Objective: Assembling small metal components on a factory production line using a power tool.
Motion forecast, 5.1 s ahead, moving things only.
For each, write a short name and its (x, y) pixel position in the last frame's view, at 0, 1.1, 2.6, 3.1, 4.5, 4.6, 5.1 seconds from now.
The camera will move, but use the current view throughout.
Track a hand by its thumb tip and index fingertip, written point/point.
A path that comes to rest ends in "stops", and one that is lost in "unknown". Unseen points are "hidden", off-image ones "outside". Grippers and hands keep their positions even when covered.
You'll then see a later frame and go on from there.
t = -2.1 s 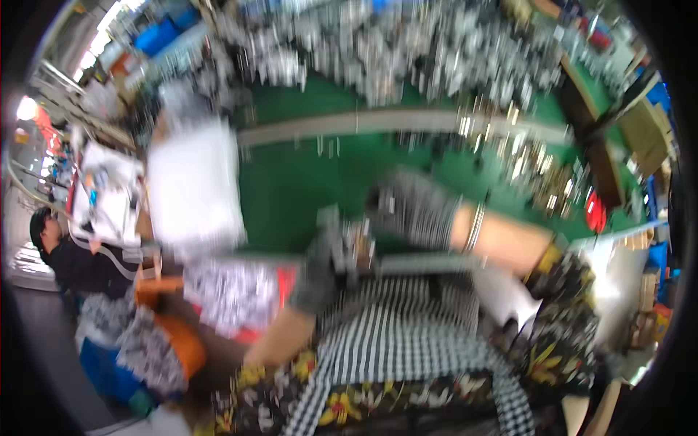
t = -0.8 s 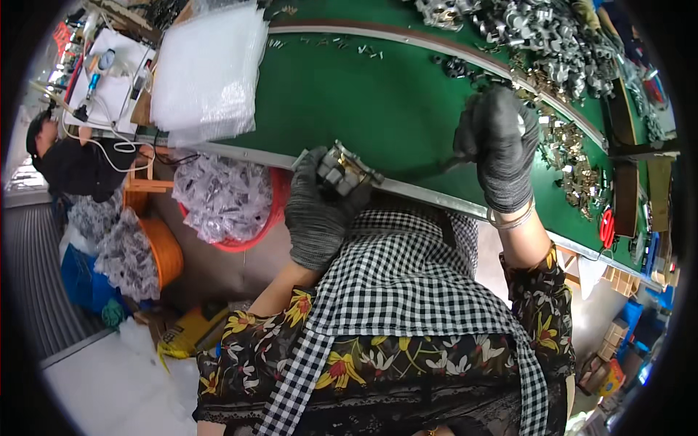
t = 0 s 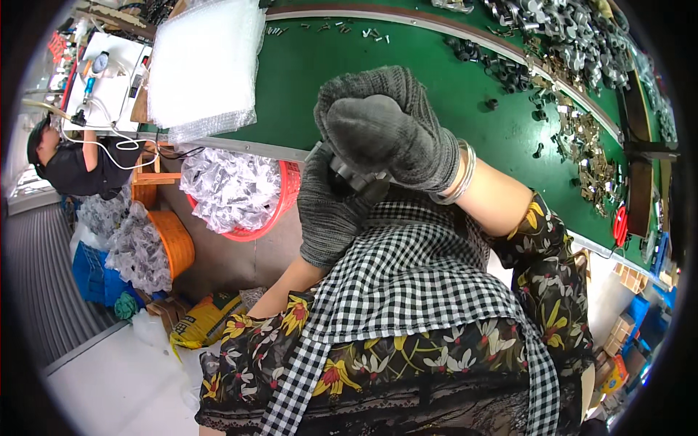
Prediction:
steel rod tool: hidden (405, 133) (532, 185) (553, 147) (585, 148) (582, 143) (582, 165)
left hand: (389, 185)/(347, 142) (373, 203)/(332, 159) outside (530, 9)/(550, 6) (618, 37)/(609, 32) (619, 46)/(609, 43) (631, 77)/(624, 66)
right hand: (332, 171)/(318, 122) (554, 87)/(483, 66) (589, 172)/(569, 179) (552, 95)/(553, 113) (583, 130)/(574, 130) (580, 123)/(572, 139) (579, 121)/(570, 140)

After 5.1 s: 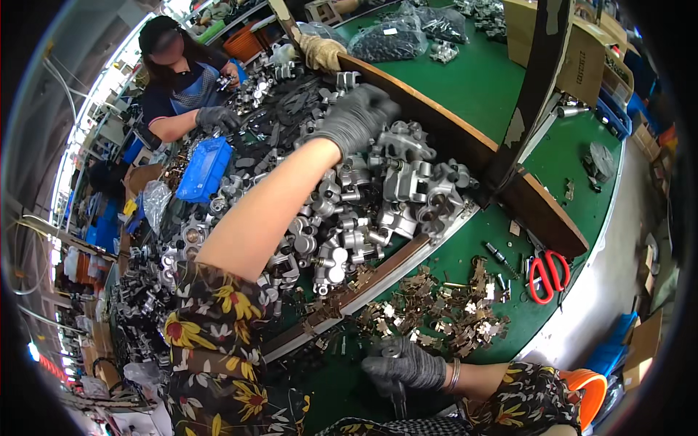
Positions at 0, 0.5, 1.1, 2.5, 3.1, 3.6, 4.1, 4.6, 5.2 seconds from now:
steel rod tool: (399, 395) (387, 370) (405, 388) (407, 396) (402, 399) (459, 420) (439, 319) (439, 332) outside
silver brake caliper body: hidden (333, 77) (401, 121) hidden hidden hidden hidden hidden hidden
silver brake caliper body: hidden hidden hidden (350, 196) (304, 405) (302, 396) (299, 415) (279, 428) outside
left hand: (403, 113)/(390, 102) (354, 86)/(336, 76) (406, 134)/(393, 112) (316, 229)/(332, 207) (300, 412)/(293, 390) (315, 410)/(299, 367) (311, 413)/(286, 396) (296, 426)/(261, 417) outside/(284, 435)
right hand: (366, 364)/(380, 375) (373, 389)/(360, 379) (371, 362)/(387, 371) (374, 359)/(386, 369) (383, 340)/(398, 353) (396, 402)/(417, 376) (368, 305)/(366, 289) (340, 310)/(345, 302) outside

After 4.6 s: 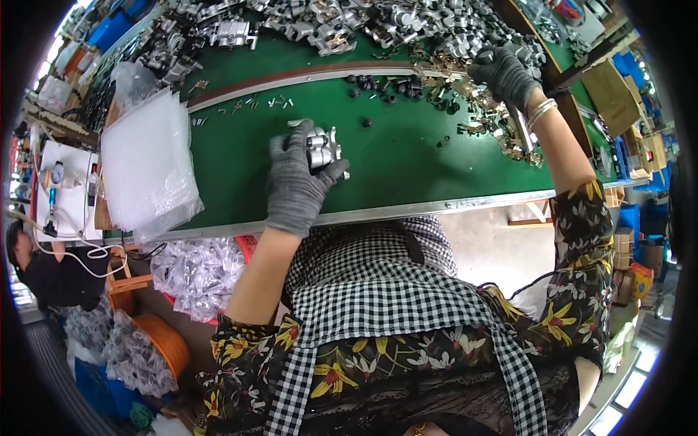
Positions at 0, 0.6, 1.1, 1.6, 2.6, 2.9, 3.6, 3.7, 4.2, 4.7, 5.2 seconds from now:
steel rod tool: (520, 126) (421, 132) (440, 119) (426, 120) (315, 161) (288, 198) (288, 180) (284, 182) (285, 201) (280, 203) (264, 165)
silver brake caliper body: (322, 150) (306, 128) (322, 149) (318, 150) (288, 218) (282, 237) stops
small brass spring clip: hidden (375, 139) (396, 154) (387, 149) (309, 201) (305, 205) (297, 214) (292, 217) (299, 226) (297, 226) (288, 225)
left hand: (337, 164)/(308, 127) (376, 141)/(367, 130) (333, 167)/(298, 118) (328, 167)/(313, 114) (316, 223)/(255, 205) (308, 235)/(274, 214) (321, 232)/(254, 213) (318, 234)/(256, 214) (315, 239)/(262, 213) stops
right hand: (466, 70)/(467, 71) (382, 146)/(388, 133) (406, 137)/(407, 129) (402, 138)/(403, 131) (308, 185)/(312, 172) (286, 214)/(286, 197) (288, 199)/(289, 190) (284, 203)/(285, 195) (292, 200)/(288, 197) (291, 203)/(295, 198) (262, 182)/(273, 170)

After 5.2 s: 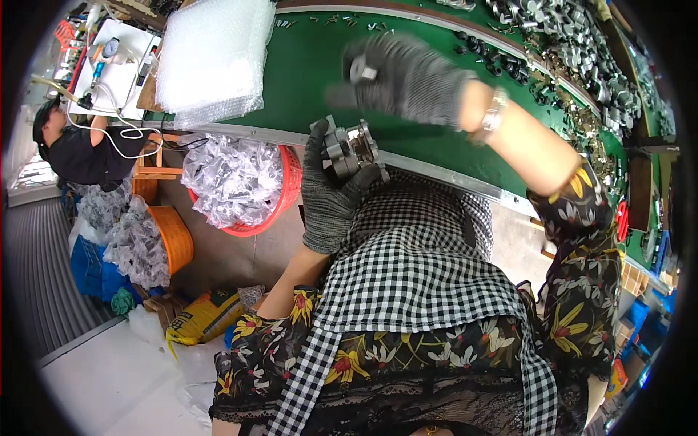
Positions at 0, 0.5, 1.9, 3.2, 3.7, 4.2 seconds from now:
steel rod tool: (362, 72) hidden (534, 120) (529, 111) (519, 107) (549, 134)
silver brake caliper body: (350, 149) (362, 148) (465, 9) hidden hidden hidden
small brass spring clip: (361, 145) (375, 142) (476, 14) hidden hidden hidden
silver brake caliper body: hidden hidden hidden hidden (623, 62) (553, 21)
left hand: (381, 168)/(332, 123) (386, 170)/(346, 125) (474, 34)/outside (609, 87)/(623, 74) (625, 71)/(625, 60) (553, 23)/(550, 17)
right hand: (353, 87)/(369, 81) (396, 60)/(357, 48) (576, 76)/(567, 84) (561, 68)/(549, 79) (547, 63)/(537, 66) (593, 70)/(568, 62)

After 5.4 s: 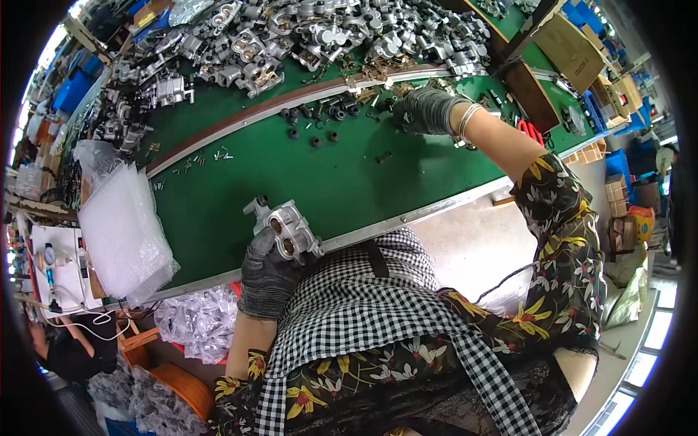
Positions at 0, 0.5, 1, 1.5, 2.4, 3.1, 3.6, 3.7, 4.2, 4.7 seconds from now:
steel rod tool: (458, 141) (398, 103) (279, 228) (271, 249) (264, 254) (257, 241) (235, 252) (221, 259) hidden hidden
silver brake caliper body: (287, 230) (294, 227) (280, 275) (283, 284) (278, 282) (278, 279) (277, 274) (280, 271) (277, 273) (274, 270)
small brass spring clip: hidden (371, 159) (286, 265) (288, 278) (282, 276) (284, 276) (280, 264) (283, 261) (276, 264) (274, 264)
left hand: (263, 228)/(285, 212) (267, 216)/(293, 205) (249, 256)/(276, 244) (250, 265)/(270, 258) (250, 265)/(267, 262) (242, 266)/(264, 259) (239, 266)/(264, 253) (242, 265)/(266, 252) (248, 260)/(269, 255) (243, 273)/(272, 265)
right hand: (412, 127)/(402, 122) (374, 143)/(373, 129) (278, 244)/(268, 237) (281, 256)/(279, 249) (273, 252)/(277, 245) (270, 254)/(263, 241) (192, 295)/(168, 288) (195, 308)/(191, 289) (179, 307)/(177, 289) (192, 303)/(162, 279)

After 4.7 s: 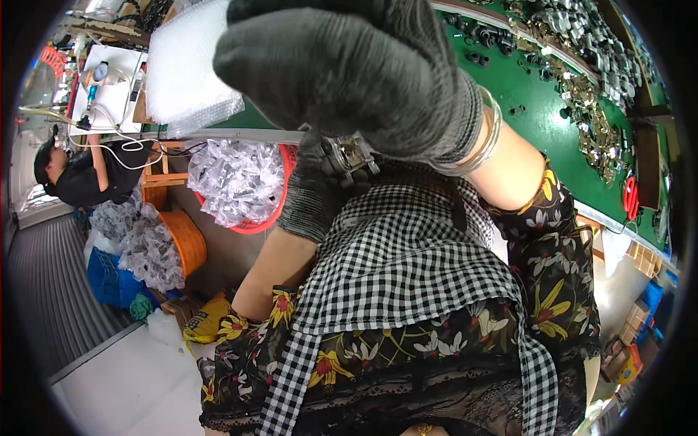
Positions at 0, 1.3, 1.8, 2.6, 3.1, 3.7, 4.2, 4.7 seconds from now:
silver brake caliper body: (349, 158) (339, 162) (339, 162) (354, 155) (372, 164) (370, 160) (367, 161) (359, 161)
small brass spring clip: (352, 152) (345, 158) (345, 157) (360, 155) (381, 161) (377, 156) (373, 152) (365, 152)
left hand: (315, 144)/(348, 152) (320, 125)/(329, 136) (318, 124)/(332, 133) (331, 128)/(342, 134) (336, 129)/(375, 142) (334, 118)/(381, 139) (331, 132)/(369, 147) (327, 125)/(364, 138)
right hand: (262, 115)/(238, 67) (348, 134)/(359, 130) (348, 133)/(351, 125) (348, 128)/(350, 117) (324, 88)/(338, 82) (335, 55)/(316, 20) (315, 104)/(268, 41) (356, 76)/outside

